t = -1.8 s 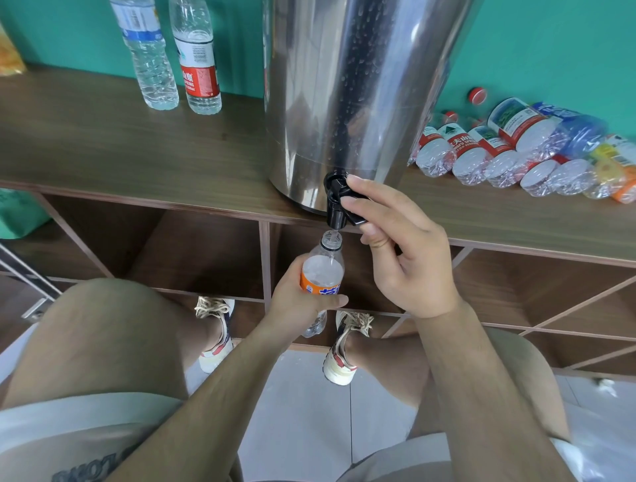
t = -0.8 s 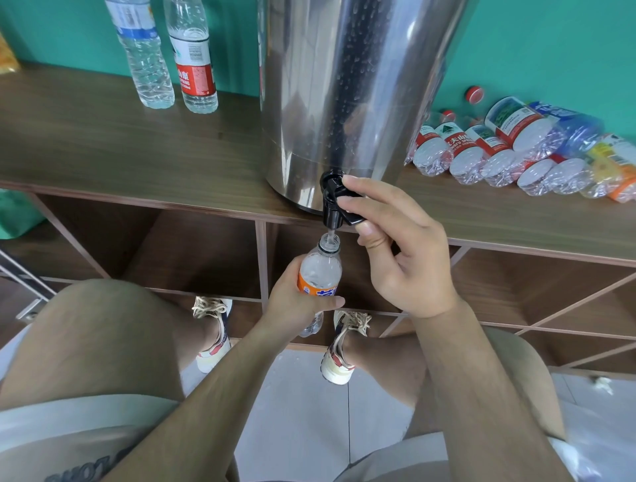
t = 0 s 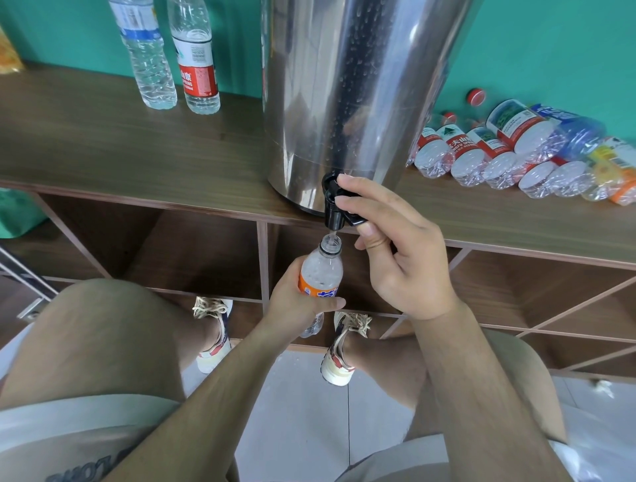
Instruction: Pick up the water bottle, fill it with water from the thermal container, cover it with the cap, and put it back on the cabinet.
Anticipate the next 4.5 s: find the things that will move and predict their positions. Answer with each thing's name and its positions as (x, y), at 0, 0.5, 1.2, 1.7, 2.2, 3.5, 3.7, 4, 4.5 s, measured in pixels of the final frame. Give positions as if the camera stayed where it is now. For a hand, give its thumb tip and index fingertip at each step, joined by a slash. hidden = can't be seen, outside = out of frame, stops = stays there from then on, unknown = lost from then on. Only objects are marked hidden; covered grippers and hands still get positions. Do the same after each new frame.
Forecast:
clear bottle with orange label: (318, 285) (318, 284) (319, 282) (321, 284) (326, 289) (303, 402) (256, 384) (39, 381) outside
black bottle cap: hidden hidden hidden (397, 217) (353, 244) (413, 233) (357, 60) hidden hidden
black tap lever: (348, 206) (347, 202) (342, 170) stops
left hand: (345, 303)/(320, 261) (345, 301)/(320, 259) (346, 299)/(322, 257) (347, 299)/(322, 257) (350, 307)/(330, 265) (343, 417)/(369, 329) (324, 402)/(338, 292) (110, 423)/(245, 251) (99, 251)/(32, 62)
right hand: (369, 217)/(343, 198) (370, 209)/(344, 195) (383, 204)/(382, 193) (386, 220)/(394, 201) (344, 257)/(352, 233) (434, 261)/(390, 200) (312, 109)/(301, 83) unknown

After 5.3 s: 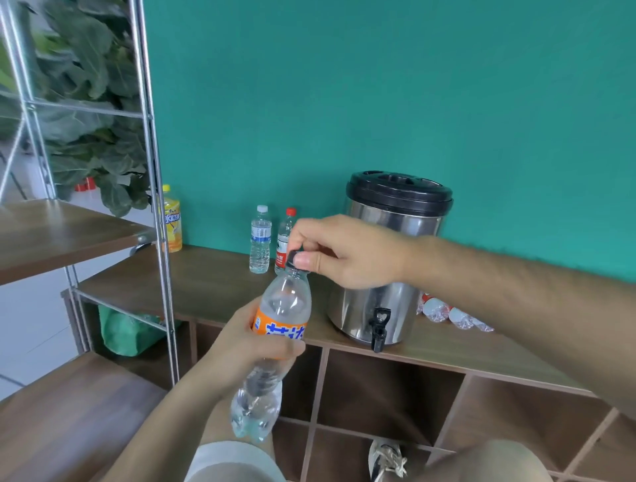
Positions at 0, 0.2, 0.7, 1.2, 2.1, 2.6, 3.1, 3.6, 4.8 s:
clear bottle with orange label: (273, 350) (280, 351) (275, 286) (282, 266) (306, 248) (310, 241) stops
black bottle cap: (296, 258) hidden hidden hidden (310, 214) (313, 209) stops
clear bottle with red and white label: (484, 288) (484, 288) (484, 288) (484, 288) (484, 288) (484, 288) (484, 288) (484, 288) (518, 295)
red bottle cap: (456, 269) (456, 269) (456, 269) (456, 269) (456, 269) (456, 269) (456, 269) (456, 269) (494, 258)
left hand: (303, 347)/(296, 319) (308, 354)/(304, 326) (303, 292)/(290, 267) (302, 275)/(290, 252) (294, 284)/(297, 269) (293, 285)/(297, 264) (317, 289)/(320, 280) (475, 307)/(482, 283) (533, 278)/(507, 280)
right hand: (297, 253)/(301, 254) (287, 246)/(306, 258) (276, 213)/(309, 230) (281, 216)/(304, 231) (296, 273)/(312, 264) (306, 266)/(317, 260) (315, 282)/(312, 275) (494, 317)/(501, 309) (516, 319)/(547, 311)

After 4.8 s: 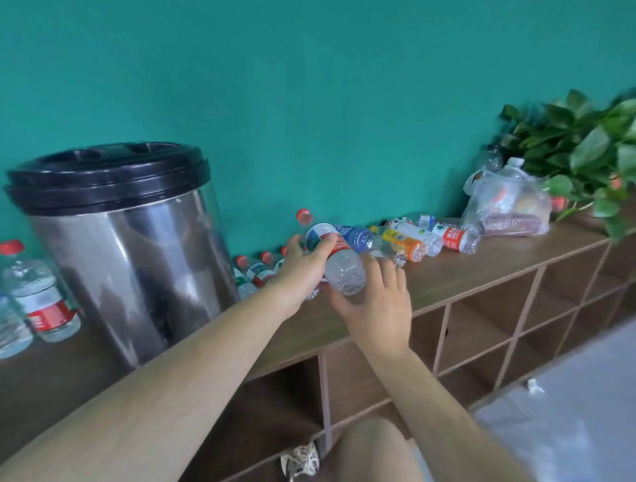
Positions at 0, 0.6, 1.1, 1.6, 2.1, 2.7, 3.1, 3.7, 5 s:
clear bottle with red and white label: (331, 252) (190, 450) outside outside outside (201, 470) (204, 467) stops
red bottle cap: (304, 216) (273, 291) (204, 456) (243, 372) (260, 335) (260, 351) hidden hidden hidden
black tap lever: (153, 372) (153, 372) (153, 372) (153, 372) (153, 372) (153, 372) (153, 373) (163, 379) (188, 380)
left hand: (335, 229)/(317, 239) outside/(175, 423) outside outside/(166, 468) outside/(187, 458) (224, 477)/(200, 433) (228, 479)/(203, 431) (224, 479)/(200, 432) (226, 475)/(198, 425)
right hand: (333, 284)/(361, 260) (233, 303)/(281, 329) (107, 473)/(168, 477) (106, 418)/(137, 416) (244, 343)/(256, 331) (249, 354)/(263, 331) (144, 381)/(130, 362) (172, 374)/(158, 379) (192, 394)/(180, 387)

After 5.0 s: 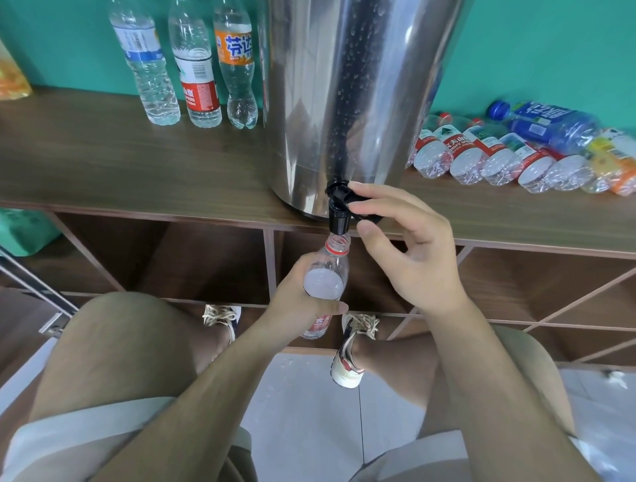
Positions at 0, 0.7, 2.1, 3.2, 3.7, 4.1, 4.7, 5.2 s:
right hand: (365, 221)/(355, 208) (386, 243)/(357, 210) (381, 239)/(353, 205) (392, 234)/(353, 209) (363, 223)/(353, 208) (373, 227)/(354, 210) (381, 234)/(355, 210) (381, 235)/(355, 211)

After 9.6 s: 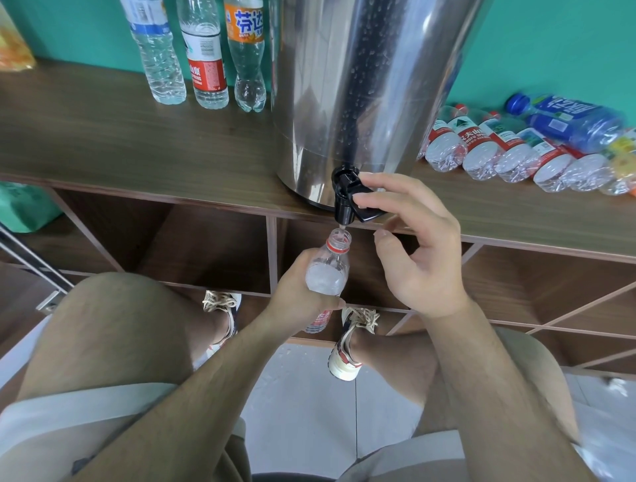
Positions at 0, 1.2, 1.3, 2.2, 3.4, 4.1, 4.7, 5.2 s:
red bottle cap: hidden hidden hidden hidden hidden hidden (413, 208) (385, 231)
black tap lever: (365, 204) (365, 204) (365, 204) (359, 202) (360, 201) (348, 182) (350, 162) (350, 162)
right hand: (390, 235)/(361, 199) (378, 215)/(362, 199) (377, 213)/(361, 200) (371, 214)/(348, 193) (374, 210)/(351, 190) (368, 171)/(357, 153) (394, 213)/(418, 193) (381, 245)/(383, 222)

